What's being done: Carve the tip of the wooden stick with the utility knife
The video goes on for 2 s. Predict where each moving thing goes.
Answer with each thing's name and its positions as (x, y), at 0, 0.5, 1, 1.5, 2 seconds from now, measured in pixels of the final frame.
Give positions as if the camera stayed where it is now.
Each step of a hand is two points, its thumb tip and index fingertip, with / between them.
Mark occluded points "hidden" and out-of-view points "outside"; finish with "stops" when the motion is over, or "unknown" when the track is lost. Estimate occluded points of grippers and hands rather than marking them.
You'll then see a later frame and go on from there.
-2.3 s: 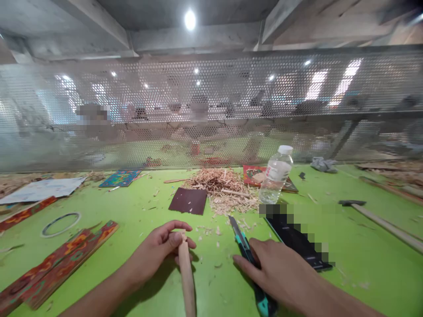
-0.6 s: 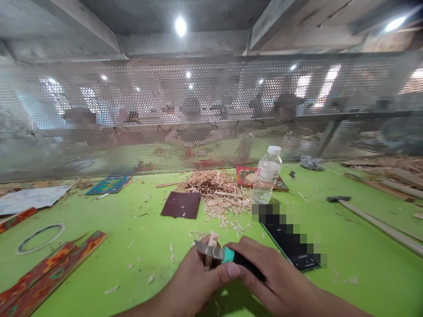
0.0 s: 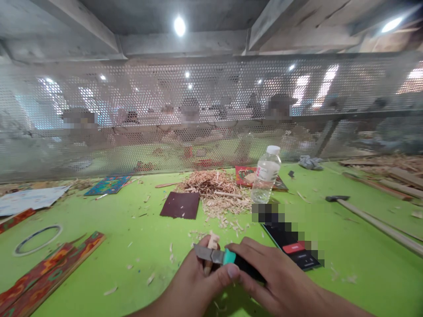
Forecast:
green and black utility knife: (233, 260) (234, 258) (232, 263) (240, 240) (244, 236)
left hand: (233, 265)/(224, 238) (234, 258)/(224, 259) (239, 272)/(225, 258) (228, 250)/(224, 248) (232, 253)/(230, 254)
right hand: (231, 272)/(222, 257) (233, 270)/(229, 266) (235, 278)/(230, 273) (236, 250)/(229, 238) (240, 241)/(231, 225)

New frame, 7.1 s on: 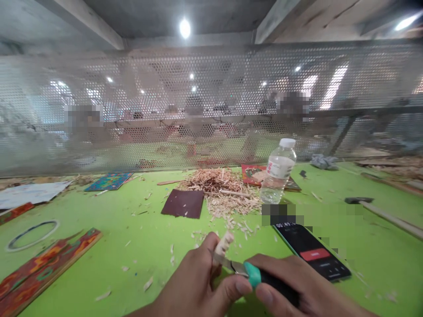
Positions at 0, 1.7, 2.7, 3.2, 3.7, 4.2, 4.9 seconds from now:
pale wooden stick: (219, 255) hidden (208, 269) (209, 264) (212, 262) (215, 255) (213, 258)
green and black utility knife: (258, 277) (263, 263) (256, 246) (255, 248) (258, 256) (259, 257) (259, 260)
right hand: (252, 281)/(250, 294) (257, 255)/(256, 294) (248, 245)/(243, 267) (242, 255)/(237, 266) (248, 263)/(239, 254) (251, 260)/(240, 257) (253, 264)/(242, 253)

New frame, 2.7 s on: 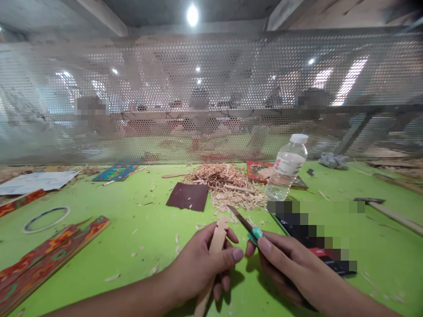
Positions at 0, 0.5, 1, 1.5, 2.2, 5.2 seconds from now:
pale wooden stick: (213, 260) (213, 255) (217, 253) (219, 247) (218, 249) (228, 248)
green and black utility knife: (260, 240) (259, 242) (262, 250) (263, 251) (263, 254) hidden
left hand: (249, 249)/(232, 242) (243, 244)/(230, 250) (238, 242)/(238, 245) (232, 240)/(235, 247) (234, 243)/(235, 247) (269, 287)/(243, 276)
right hand: (253, 238)/(247, 260) (247, 248)/(241, 258) (253, 255)/(242, 247) (256, 253)/(243, 250) (258, 257)/(246, 246) unknown

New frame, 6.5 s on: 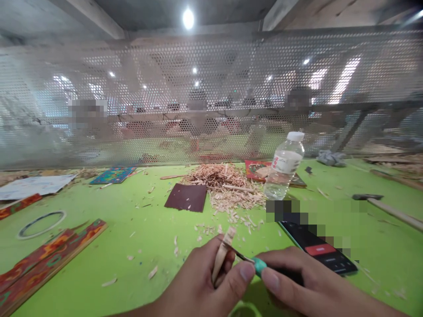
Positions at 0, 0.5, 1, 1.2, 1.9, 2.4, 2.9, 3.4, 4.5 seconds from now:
left hand: (263, 274)/(239, 276) (263, 272)/(238, 272) (270, 284)/(239, 269) (266, 277)/(243, 270) (245, 252)/(240, 263) (257, 267)/(246, 263) (254, 262)/(242, 268) (247, 259)/(240, 272) (275, 287)/(242, 273)

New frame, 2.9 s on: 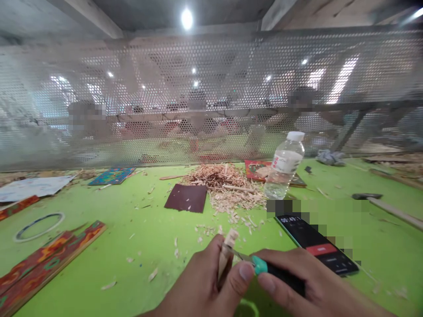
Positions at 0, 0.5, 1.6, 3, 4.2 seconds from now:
left hand: (255, 263)/(243, 269) (248, 259)/(241, 272) (278, 289)/(243, 274) (253, 265)/(234, 273) (265, 288)/(242, 269)
right hand: (252, 272)/(256, 297) (259, 271)/(257, 312) (260, 291)/(257, 299) (246, 289)/(263, 299) (259, 276)/(262, 310)

